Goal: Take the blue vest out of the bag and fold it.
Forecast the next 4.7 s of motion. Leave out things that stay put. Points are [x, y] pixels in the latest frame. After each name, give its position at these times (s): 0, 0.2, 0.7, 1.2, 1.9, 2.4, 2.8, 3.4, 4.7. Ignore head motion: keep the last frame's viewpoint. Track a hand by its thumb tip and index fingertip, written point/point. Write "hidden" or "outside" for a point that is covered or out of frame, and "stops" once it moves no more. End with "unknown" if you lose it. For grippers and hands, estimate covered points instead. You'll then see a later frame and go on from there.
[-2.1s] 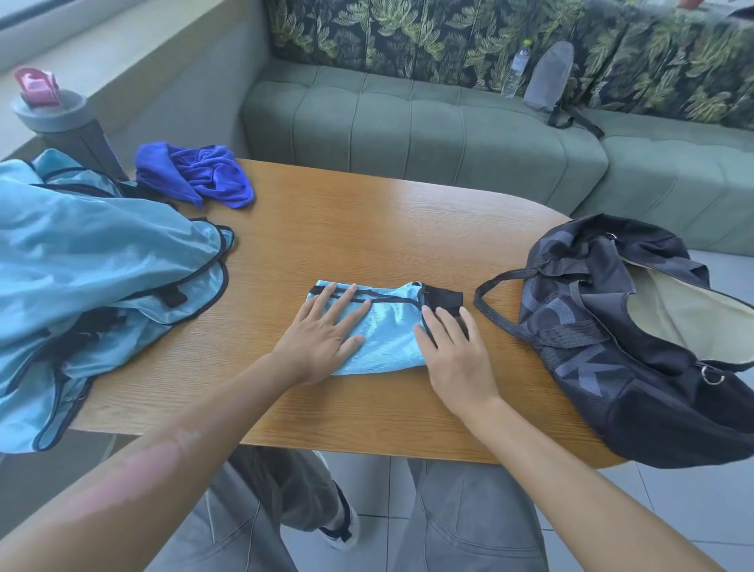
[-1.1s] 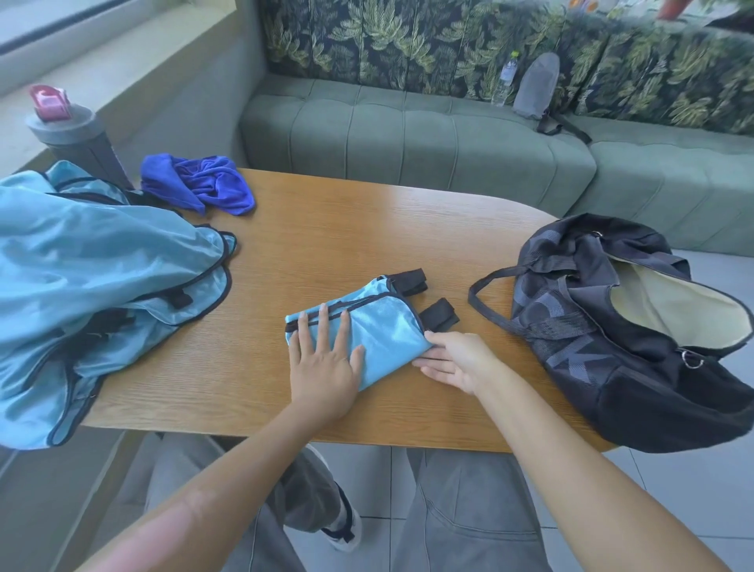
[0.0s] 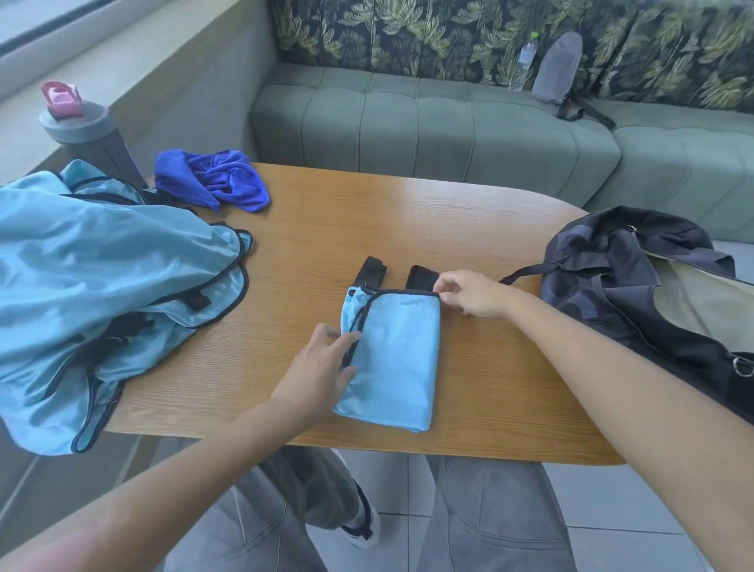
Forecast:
light blue vest with black trim: [391, 354] [393, 358] [382, 365] [385, 391] [387, 364] [387, 351] [383, 354] [383, 354] [568, 310]
left hand: [354, 365]/[356, 328] [353, 380]/[356, 341] [317, 413]/[355, 379] [319, 436]/[360, 418] [350, 396]/[356, 385] [358, 328]/[344, 360] [347, 345]/[363, 314] [381, 341]/[375, 316] [586, 309]/[578, 325]
right hand: [440, 298]/[437, 299] [443, 279]/[440, 288] [397, 464]/[405, 380] [440, 445]/[418, 421] [430, 390]/[430, 388] [420, 331]/[425, 333] [408, 326]/[420, 302] [415, 337]/[430, 305] [564, 305]/[539, 299]

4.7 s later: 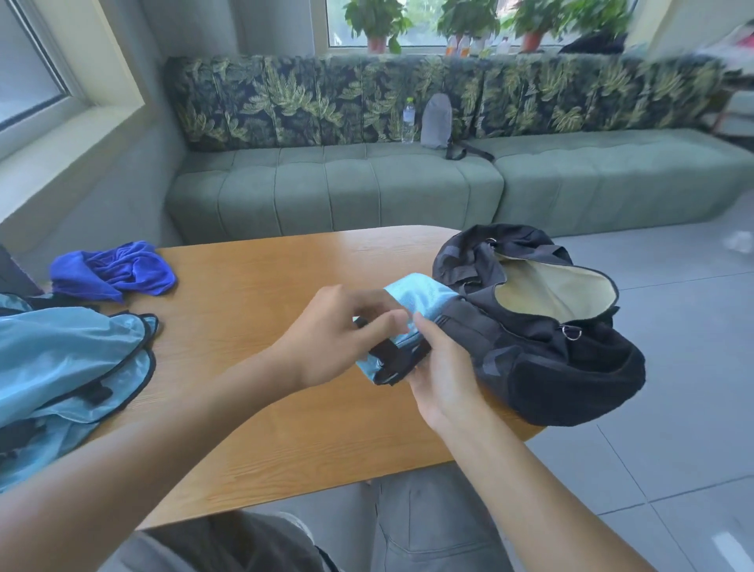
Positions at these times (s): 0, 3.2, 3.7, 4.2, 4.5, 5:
light blue vest with black trim: [406, 318] [481, 269] [495, 265] [507, 254] [499, 274] [499, 274]
dark duffel bag with beige lining: [542, 324] hidden hidden [519, 322] [509, 315] [509, 315]
right hand: [411, 315]/[399, 315] [491, 258]/[487, 265] [467, 282]/[466, 262] [484, 262]/[484, 267] [519, 234]/[511, 249] [334, 321]/[327, 311]

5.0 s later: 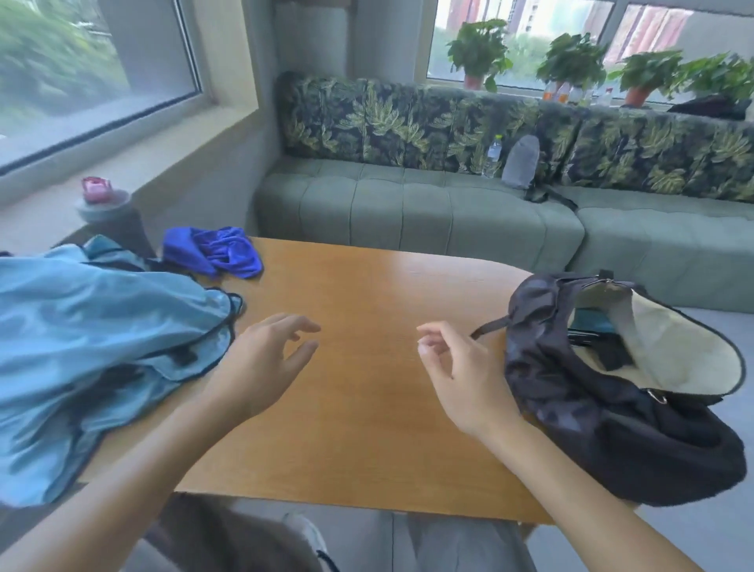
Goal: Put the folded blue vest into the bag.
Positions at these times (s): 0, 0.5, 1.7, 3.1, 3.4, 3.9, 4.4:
light blue vest with black trim: [94, 324] [0, 308] [369, 306] [362, 370] [358, 385] [335, 519] outside
left hand: [314, 341]/[319, 332] [61, 369]/[69, 363] [248, 174]/[259, 175] [261, 426]/[294, 433] [239, 415]/[268, 418] [205, 533]/[223, 533] [49, 506]/[90, 441]
right hand: [425, 344]/[418, 332] [281, 373]/[279, 356] [453, 208]/[472, 187] [408, 457]/[435, 451] [399, 492]/[426, 492] [452, 421]/[455, 410] [656, 334]/[633, 333]

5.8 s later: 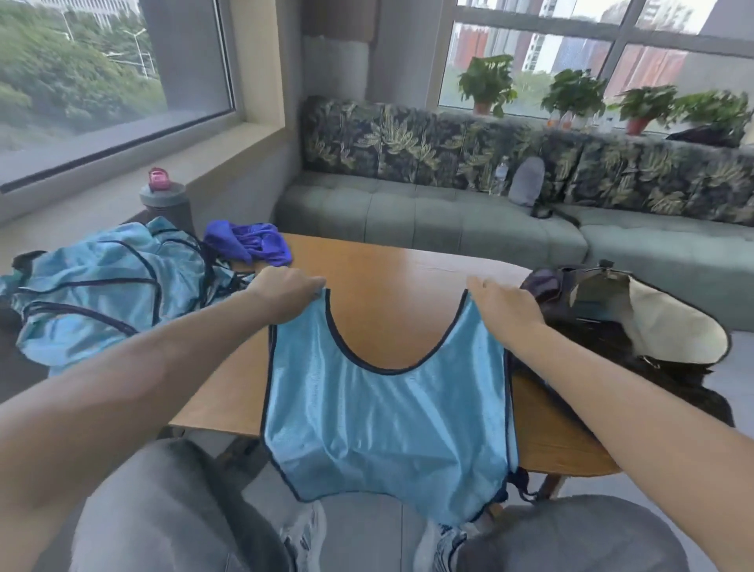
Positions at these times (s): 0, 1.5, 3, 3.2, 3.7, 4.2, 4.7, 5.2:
light blue vest with black trim: [391, 419] [380, 360] [393, 362] [393, 362] [395, 364] [392, 365] [399, 409] [395, 354]
left hand: [312, 288]/[308, 287] [355, 263]/[353, 252] [318, 460]/[325, 397] [287, 484]/[316, 421] [296, 467]/[315, 418] [254, 435]/[281, 418] [248, 376]/[250, 399] [295, 271]/[289, 276]
right hand: [496, 298]/[478, 282] [419, 268]/[421, 263] [488, 502]/[474, 439] [522, 469]/[471, 424] [535, 480]/[503, 436] [526, 462]/[513, 449] [552, 397]/[547, 390] [488, 295]/[497, 296]

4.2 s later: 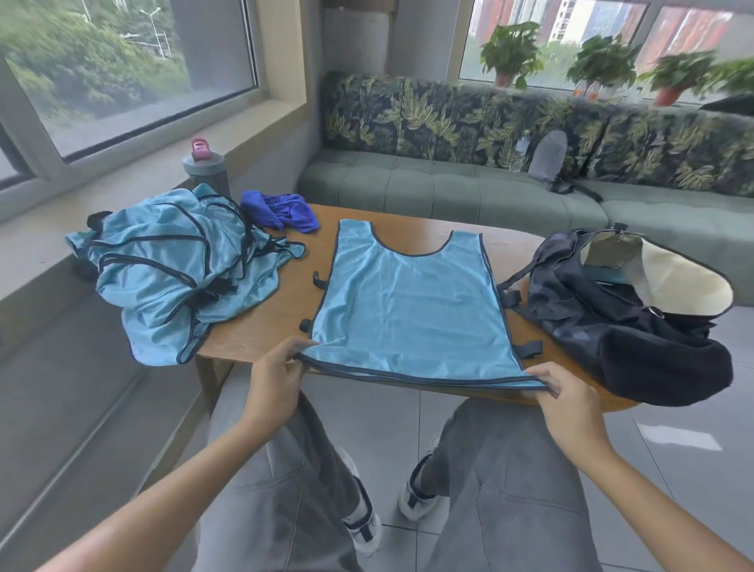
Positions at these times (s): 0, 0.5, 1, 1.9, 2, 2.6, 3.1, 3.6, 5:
light blue vest with black trim: [415, 309] [421, 342] [416, 305] [411, 312] [410, 317] [406, 279] [413, 174] [397, 280] [397, 309]
left hand: [298, 363]/[321, 349] [295, 309]/[298, 328] [327, 232]/[322, 237] [342, 244]/[343, 237] [348, 251]/[346, 240] [340, 214]/[333, 210] [318, 157]/[324, 149] [316, 309]/[321, 305] [310, 376]/[330, 358]
right hand: [533, 394]/[521, 379] [556, 331]/[552, 326] [503, 253]/[511, 254] [496, 259]/[492, 247] [485, 261]/[486, 251] [482, 225]/[498, 223] [515, 160]/[513, 161] [468, 346]/[470, 339] [459, 393]/[447, 376]

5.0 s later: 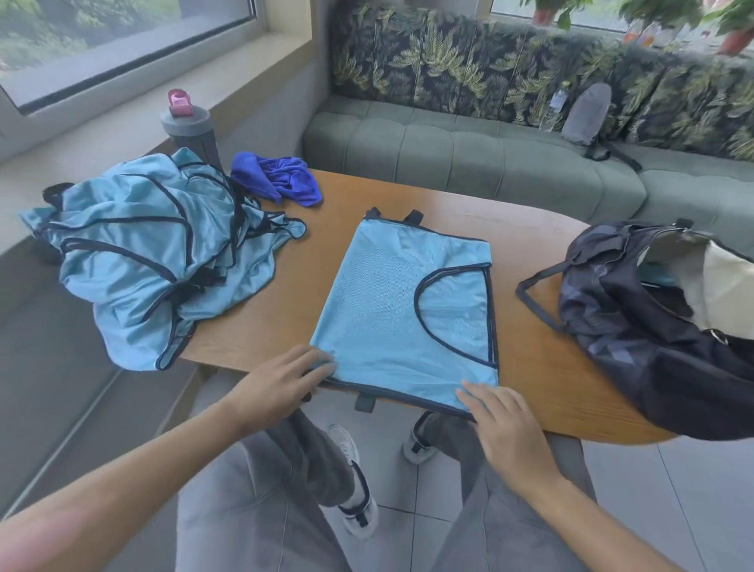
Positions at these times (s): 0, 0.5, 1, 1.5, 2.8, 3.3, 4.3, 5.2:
light blue vest with black trim: [410, 314] [413, 328] [424, 292] [413, 292] [383, 350] [383, 347] [383, 320] [384, 343]
left hand: [308, 386]/[331, 366] [340, 367]/[335, 359] [355, 236]/[358, 234] [366, 297]/[359, 287] [362, 293]/[392, 277] [370, 329]/[374, 304] [369, 299]/[363, 279] [337, 393]/[348, 371]
right hand: [476, 414]/[463, 392] [514, 393]/[513, 374] [501, 253]/[506, 242] [421, 274]/[407, 268] [456, 289]/[458, 276] [422, 269]/[426, 269] [414, 241]/[416, 241] [446, 395]/[422, 375]

